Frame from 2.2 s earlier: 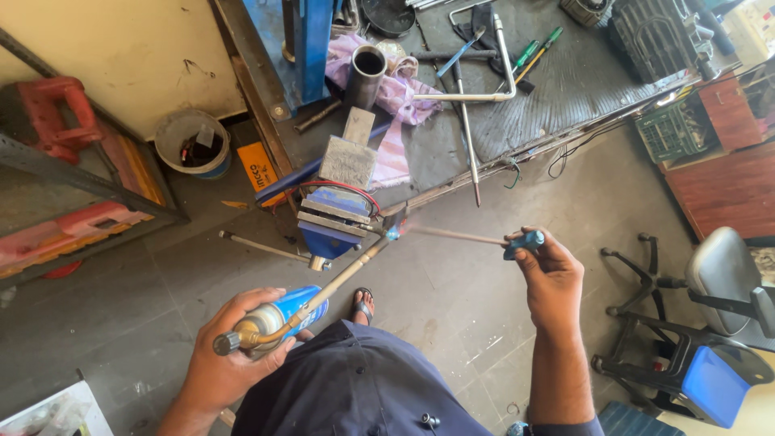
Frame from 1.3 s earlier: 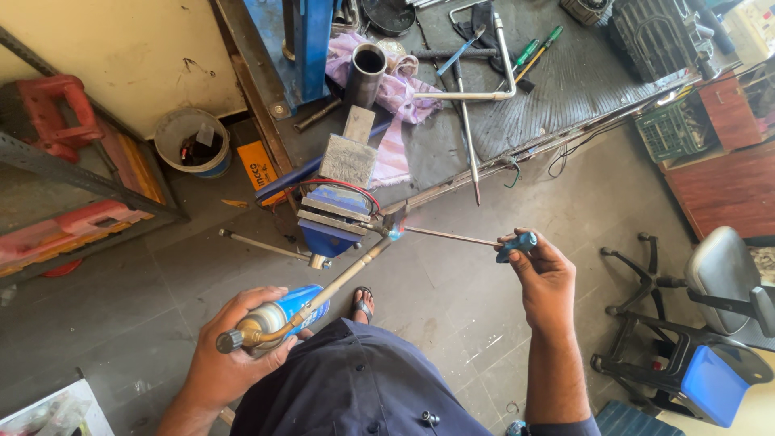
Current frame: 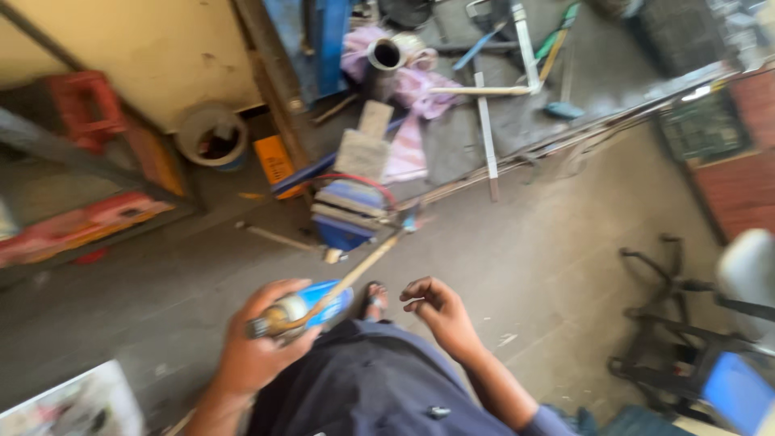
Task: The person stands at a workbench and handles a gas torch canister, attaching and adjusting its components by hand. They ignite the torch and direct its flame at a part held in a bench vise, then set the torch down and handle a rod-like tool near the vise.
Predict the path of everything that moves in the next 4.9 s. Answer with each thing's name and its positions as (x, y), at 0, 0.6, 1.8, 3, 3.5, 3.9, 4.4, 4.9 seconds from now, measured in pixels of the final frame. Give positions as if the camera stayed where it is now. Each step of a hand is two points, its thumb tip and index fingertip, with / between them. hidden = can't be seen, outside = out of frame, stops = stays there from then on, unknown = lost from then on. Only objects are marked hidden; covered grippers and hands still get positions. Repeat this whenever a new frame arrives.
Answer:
blue gas torch canister: (309, 306) (301, 311) (306, 319) (310, 321) (316, 325) (414, 328) (651, 136) (637, 39)
left hand: (316, 330)/(300, 285) (320, 333)/(305, 289) (269, 339)/(254, 317) (280, 352)/(269, 326) (280, 355)/(260, 338) (361, 374)/(354, 352) (558, 142)/(571, 113) (584, 178)/(588, 172)
right hand: (414, 295)/(411, 282) (319, 339)/(315, 274) (326, 343)/(302, 287) (330, 345)/(302, 290) (329, 349)/(304, 300) (420, 347)/(402, 304) (634, 163)/(626, 129) (627, 57)/(629, 21)

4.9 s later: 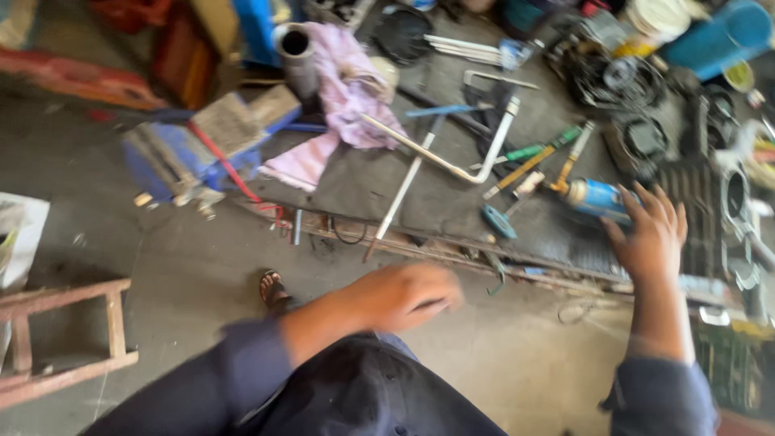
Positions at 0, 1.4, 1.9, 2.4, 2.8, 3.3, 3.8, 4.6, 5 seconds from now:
blue gas torch canister: (602, 200) (541, 181) stops
flat metal lever part: (200, 201) (226, 214) (213, 209) (219, 210) (222, 211) (243, 227) (250, 216) (216, 215) (206, 213)
steel vise handle rod: hidden (167, 215) (199, 239) (206, 247) (162, 238) (139, 171) (138, 167) (166, 195) (114, 155)
left hand: (442, 304)/(451, 301) (190, 159)/(181, 186) (225, 250)/(230, 240) (238, 279)/(239, 263) (142, 258)/(172, 233) (127, 171)/(147, 142) (134, 180)/(144, 137) (165, 200)/(168, 154) (87, 171)/(75, 113)
right hand: (600, 219)/(619, 183) (244, 216)/(228, 199) (224, 203)/(222, 174) (235, 228)/(235, 201) (237, 226)/(238, 209) (256, 249)/(267, 231) (262, 242)/(271, 235) (231, 232)/(230, 213) (230, 237)/(231, 220)

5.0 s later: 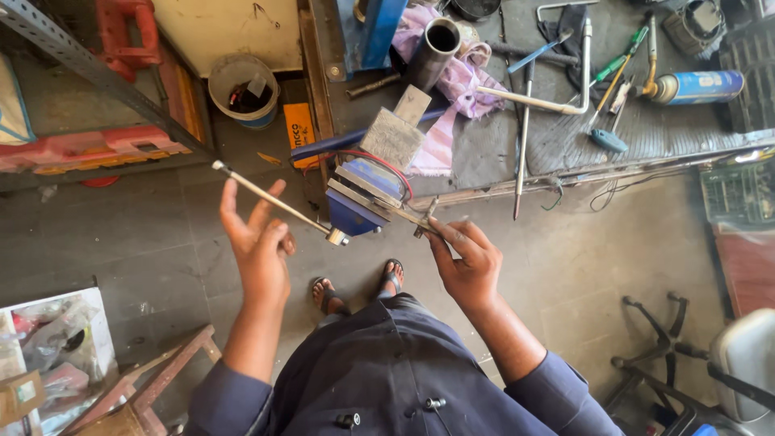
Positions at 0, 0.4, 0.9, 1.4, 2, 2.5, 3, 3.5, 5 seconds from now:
steel vise handle rod: (276, 202) (333, 264) (329, 256) (321, 258) (319, 223) (359, 230) (377, 241) (356, 243) (359, 255)
left hand: (282, 224)/(236, 176) (352, 281)/(339, 231) (370, 253)/(385, 232) (313, 181)/(331, 187) (244, 202)/(281, 224) (335, 239)/(343, 261) (420, 264)/(407, 272) (396, 334)/(402, 326) (431, 284)/(425, 268)
right hand: (431, 234)/(435, 217) (431, 234)/(434, 217) (428, 238)/(431, 223) (423, 243)/(430, 228) (426, 240)/(429, 226) (429, 236)/(429, 223) (443, 250)/(441, 231) (367, 320)/(347, 268) (413, 307)/(416, 267)

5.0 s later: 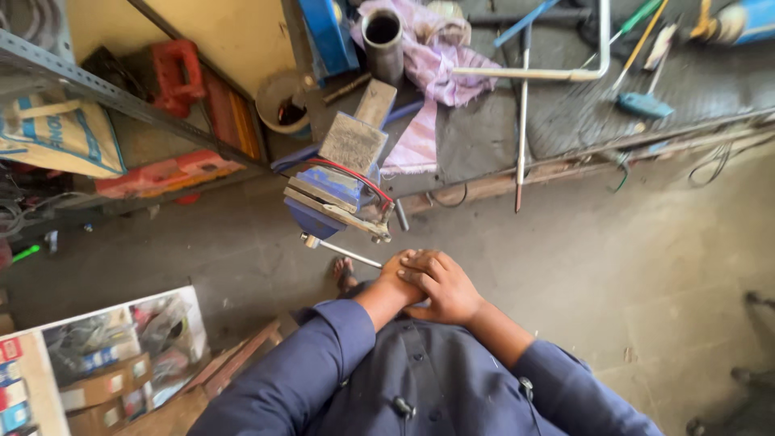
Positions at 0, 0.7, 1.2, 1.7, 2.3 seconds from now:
steel vise handle rod: (354, 256) (355, 247) (246, 217) (325, 253) (365, 262)
left hand: (440, 282)/(436, 265) (420, 299)/(417, 288) (195, 178)/(197, 188) (330, 213)/(338, 206) (402, 290)/(417, 268)
right hand: (400, 308)/(397, 268) (385, 250)/(379, 201) (389, 239)/(379, 215) (395, 225)/(378, 211) (396, 212)/(385, 206)

